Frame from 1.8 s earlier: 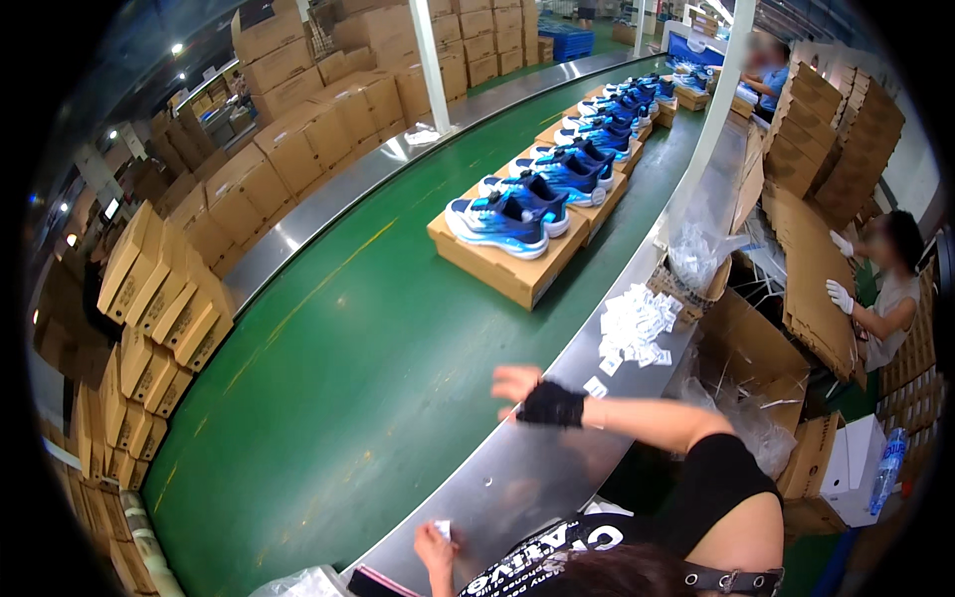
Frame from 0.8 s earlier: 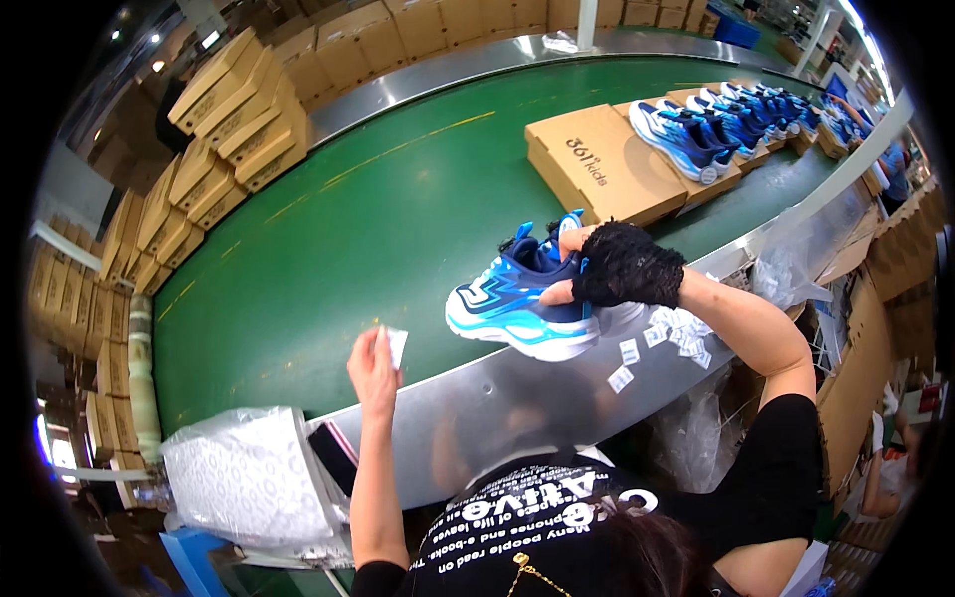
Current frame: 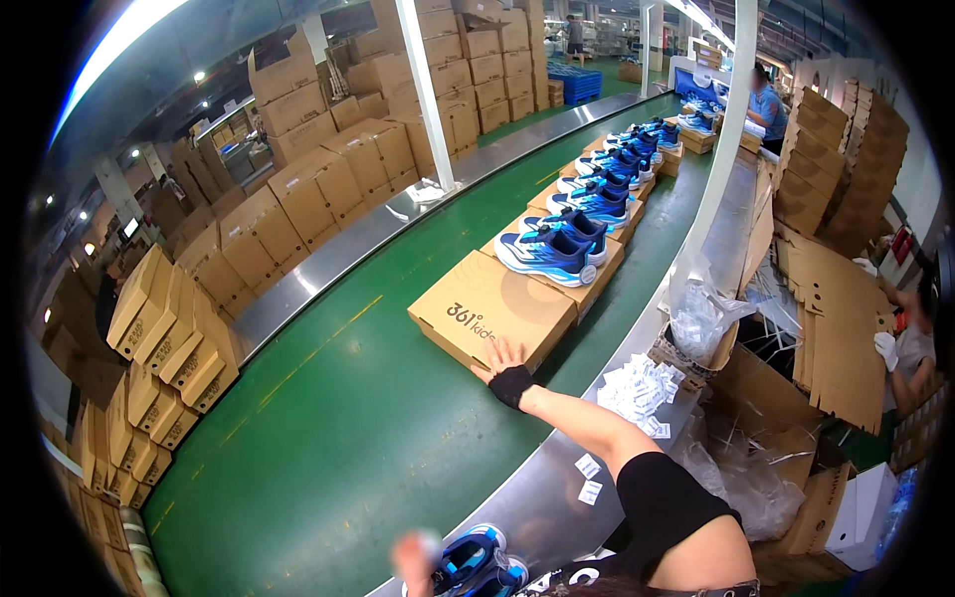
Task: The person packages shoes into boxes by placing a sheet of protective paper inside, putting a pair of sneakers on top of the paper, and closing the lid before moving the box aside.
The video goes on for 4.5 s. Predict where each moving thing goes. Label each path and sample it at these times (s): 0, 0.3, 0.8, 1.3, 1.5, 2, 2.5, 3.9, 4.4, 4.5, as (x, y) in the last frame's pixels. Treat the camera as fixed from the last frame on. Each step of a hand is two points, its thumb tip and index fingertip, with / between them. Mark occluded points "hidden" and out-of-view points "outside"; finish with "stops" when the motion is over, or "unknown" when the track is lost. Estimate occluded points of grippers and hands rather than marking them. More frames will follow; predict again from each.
blue and white sneaker: (495, 579) (495, 579) (495, 579) (495, 579) (495, 579) (495, 579) (495, 579) (347, 520) (425, 399) (454, 388)
brown 361 kids shoebox: (491, 316) (444, 365) (416, 462) (402, 474) (399, 476) (401, 470) (434, 508) stops
white patterned paper sheet: hidden hidden hidden outside outside outside (312, 576) (387, 425) (372, 479) (364, 478)
small white desiccant packet: (428, 543) (426, 521) (403, 540) (394, 549) (394, 549) (394, 549) hidden hidden hidden hidden
left hand: (422, 538)/(424, 534) (412, 515)/(416, 515) (388, 534)/(385, 533) outside outside outside (356, 501)/(331, 485) (317, 568)/(318, 566) (303, 583)/(305, 581) (302, 585)/(303, 583)
right hand: (478, 374)/(474, 358) (461, 429)/(442, 414) (539, 409)/(532, 390) (416, 534)/(396, 522) (424, 549)/(410, 545) (430, 541)/(431, 537) (407, 464)/(406, 433) (409, 547)/(412, 536) (461, 408)/(448, 395) (485, 398)/(476, 376)

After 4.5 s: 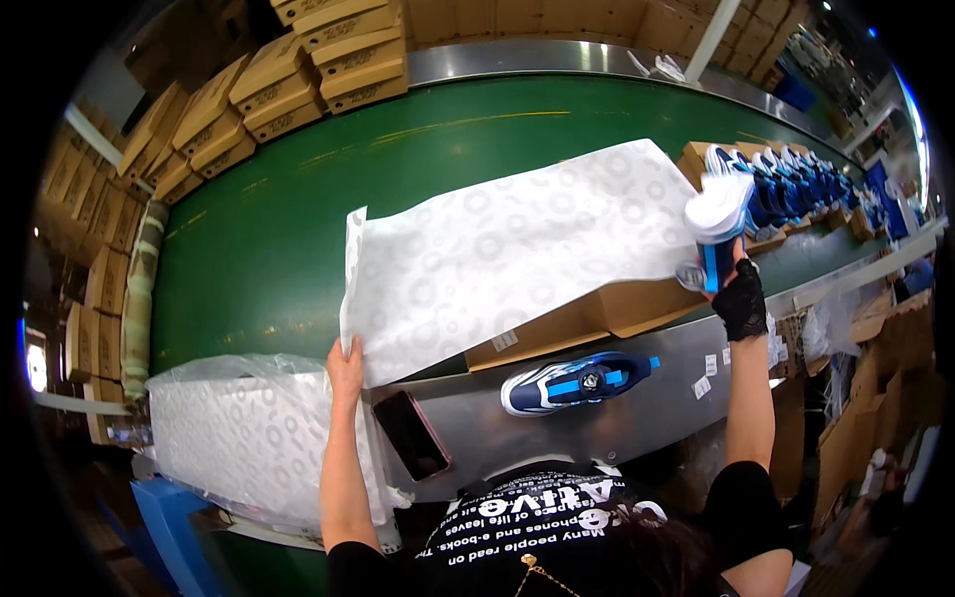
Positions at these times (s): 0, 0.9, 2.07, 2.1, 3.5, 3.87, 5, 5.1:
blue and white sneaker: (718, 227) (463, 354) hidden hidden hidden hidden hidden hidden
blue and white sneaker: (576, 382) (576, 382) (447, 271) (443, 267) hidden hidden hidden hidden
brown 361 kids shoebox: (589, 316) (589, 316) (589, 316) (589, 316) (472, 253) (496, 275) (261, 551) (281, 572)
white patterned paper sheet: (515, 251) (510, 251) (544, 258) (547, 257) hidden hidden hidden hidden
left hand: (357, 336)/(355, 334) (469, 288)/(448, 259) (446, 318)/(434, 290) (446, 303)/(441, 285) (383, 298)/(426, 297) (440, 304)/(440, 306) outside/(282, 570) (288, 592)/(295, 570)
right hand: (726, 252)/(718, 231) (588, 285)/(594, 258) (648, 300)/(646, 301) (646, 295)/(645, 298) (554, 332)/(545, 301) (555, 338)/(530, 324) (562, 400)/(558, 367) (554, 400)/(551, 369)

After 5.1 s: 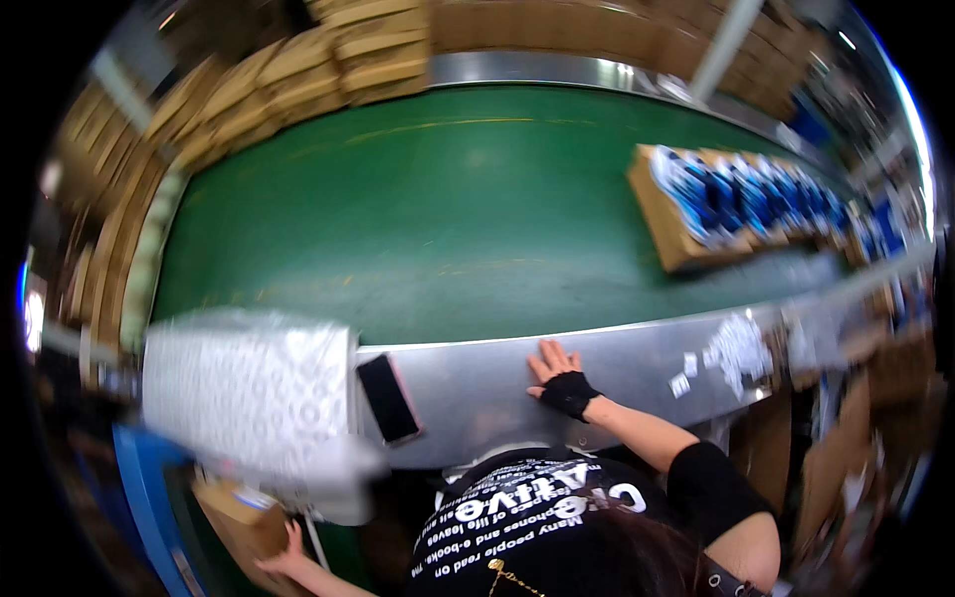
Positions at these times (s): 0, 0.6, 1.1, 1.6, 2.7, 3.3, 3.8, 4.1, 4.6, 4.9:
blue and white sneaker: (686, 196) (686, 196) (686, 196) (664, 217) (558, 423) stops
blue and white sneaker: (716, 194) (716, 194) (716, 194) (699, 206) (552, 374) stops
brown 361 kids shoebox: (675, 221) (675, 221) (675, 221) (675, 221) (606, 239) (568, 256) stops
white patterned paper sheet: (251, 396) (251, 396) (251, 396) (251, 396) (251, 396) (251, 396) (260, 410) (270, 342) (497, 251) (580, 253)
small white desiccant packet: (679, 385) (679, 393) (563, 369) (497, 385) hidden (476, 327) (476, 327) (476, 327) hidden hidden
left hand: (249, 549)/(261, 530) (520, 352)/(523, 354) (552, 369)/(557, 386) (487, 375)/(493, 383) (597, 297)/(596, 287) (392, 332)/(385, 325) (283, 397)/(283, 404) (311, 310)/(319, 320) (568, 280)/(558, 240) (426, 283)/(396, 254)
right hand: (534, 390)/(534, 359) (664, 395)/(667, 392) (628, 334)/(634, 319) (674, 252)/(684, 243) (674, 310)/(693, 266) (693, 343)/(681, 348) (669, 307)/(662, 306) (545, 353)/(544, 293) (677, 243)/(690, 237) (770, 269)/(784, 271)

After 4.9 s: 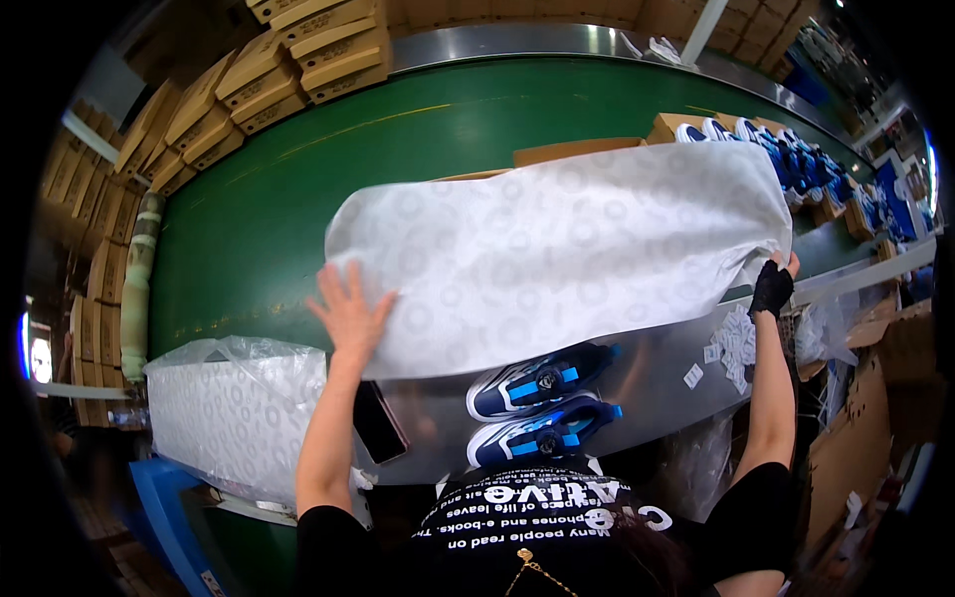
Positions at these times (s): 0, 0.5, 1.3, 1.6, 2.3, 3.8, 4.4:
blue and white sneaker: (542, 436) (533, 435) (463, 336) hidden hidden hidden hidden
blue and white sneaker: (537, 384) (537, 384) (537, 384) (537, 384) (461, 340) hidden hidden
brown 361 kids shoebox: (567, 154) (567, 154) (567, 154) (567, 154) (567, 154) (412, 271) (239, 513)
white patterned paper sheet: (552, 254) (577, 234) (494, 231) (501, 248) (445, 260) hidden hidden
left hand: (391, 295)/(355, 268) (417, 292)/(415, 292) (440, 285)/(434, 260) (460, 311)/(452, 272) (445, 387)/(415, 337) (331, 295)/(368, 292) (246, 546)/(258, 525)
right hand: (775, 250)/(790, 250) (568, 442)/(582, 432) (464, 273)/(456, 261) (603, 310)/(613, 295) (474, 413)/(464, 398) (501, 303)/(453, 263) (620, 368)/(623, 354)

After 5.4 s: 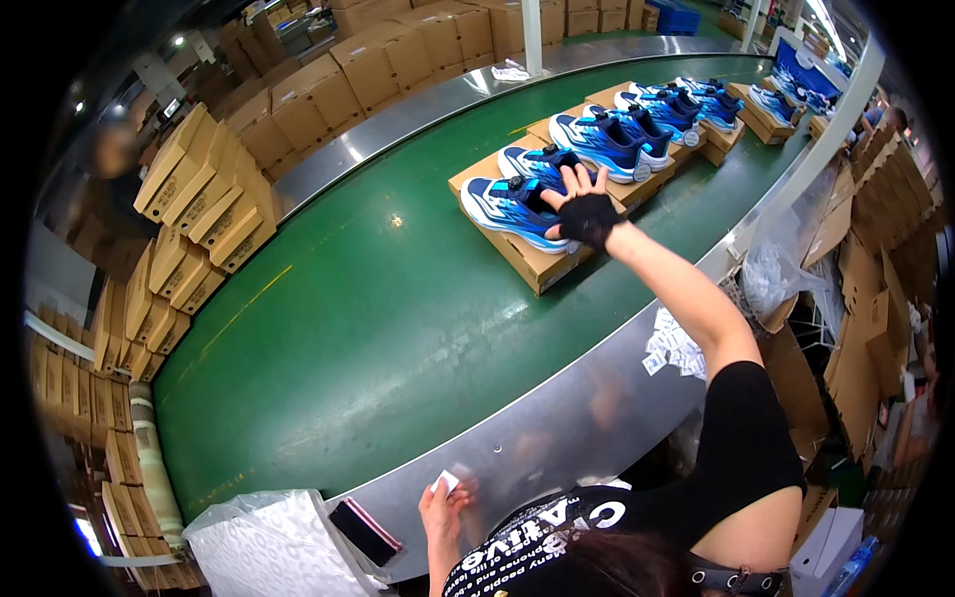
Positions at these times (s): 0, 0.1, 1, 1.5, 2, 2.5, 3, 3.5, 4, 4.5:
blue and white sneaker: (515, 213) (515, 214) (507, 495) (507, 495) (507, 495) (507, 495) (507, 495) (507, 495) (507, 495) (503, 503)
blue and white sneaker: (545, 173) (541, 174) (479, 457) stops
brown 361 kids shoebox: (537, 246) (537, 246) (537, 246) (484, 273) (459, 330) (474, 311) stops
white patterned paper sheet: (269, 549) (269, 549) (269, 549) (269, 549) (269, 549) (279, 566) (274, 569) (296, 453) (433, 357) (465, 332)
small white desiccant packet: (445, 482) (442, 495) (449, 440) (460, 380) (415, 428) (413, 431) (413, 431) hidden hidden hidden
left hand: (442, 478)/(449, 480) (436, 490)/(443, 492) (449, 434)/(453, 439) (455, 392)/(449, 384) (405, 433)/(391, 425) (325, 548)/(312, 549) (273, 565)/(273, 564) (341, 395)/(336, 383) (370, 431)/(333, 417) (347, 425)/(362, 429)
right hand: (549, 242)/(543, 202) (549, 231)/(550, 201) (489, 380)/(492, 362) (532, 349)/(514, 295) (622, 336)/(609, 349) (601, 333)/(593, 325) (525, 406)/(520, 389) (399, 419)/(404, 405) (656, 248)/(677, 242) (542, 505)/(548, 492)

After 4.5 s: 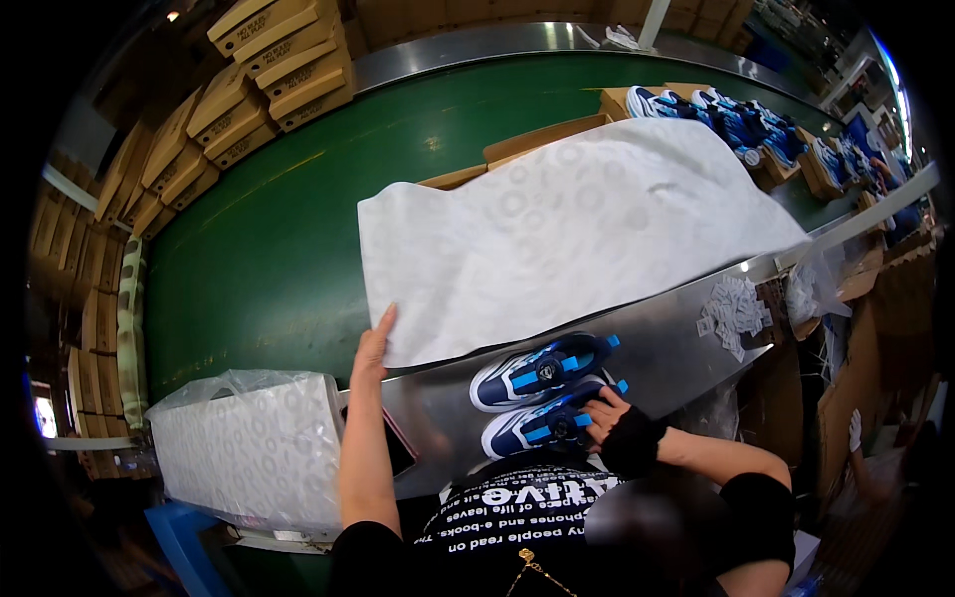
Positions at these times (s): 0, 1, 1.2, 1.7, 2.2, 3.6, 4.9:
blue and white sneaker: (546, 424) (420, 272) (422, 340) hidden hidden hidden hidden
blue and white sneaker: (540, 373) (540, 373) (540, 373) (526, 371) (445, 345) hidden hidden
brown 361 kids shoebox: (522, 148) (522, 148) (522, 148) (522, 148) (522, 148) (365, 288) hidden
white patterned paper sheet: (560, 239) (493, 214) (461, 214) (460, 253) (414, 264) hidden hidden
left hand: (392, 308)/(398, 319) (380, 301)/(382, 289) (399, 284)/(392, 269) (433, 324)/(410, 293) (434, 395)/(406, 355) (330, 306)/(361, 301) (330, 388)/(339, 378)
right hand: (587, 432)/(597, 418) (426, 289)/(434, 282) (434, 312)/(429, 281) (564, 368)/(573, 355) (475, 378)/(468, 364) (469, 304)/(425, 276) (677, 328)/(681, 318)

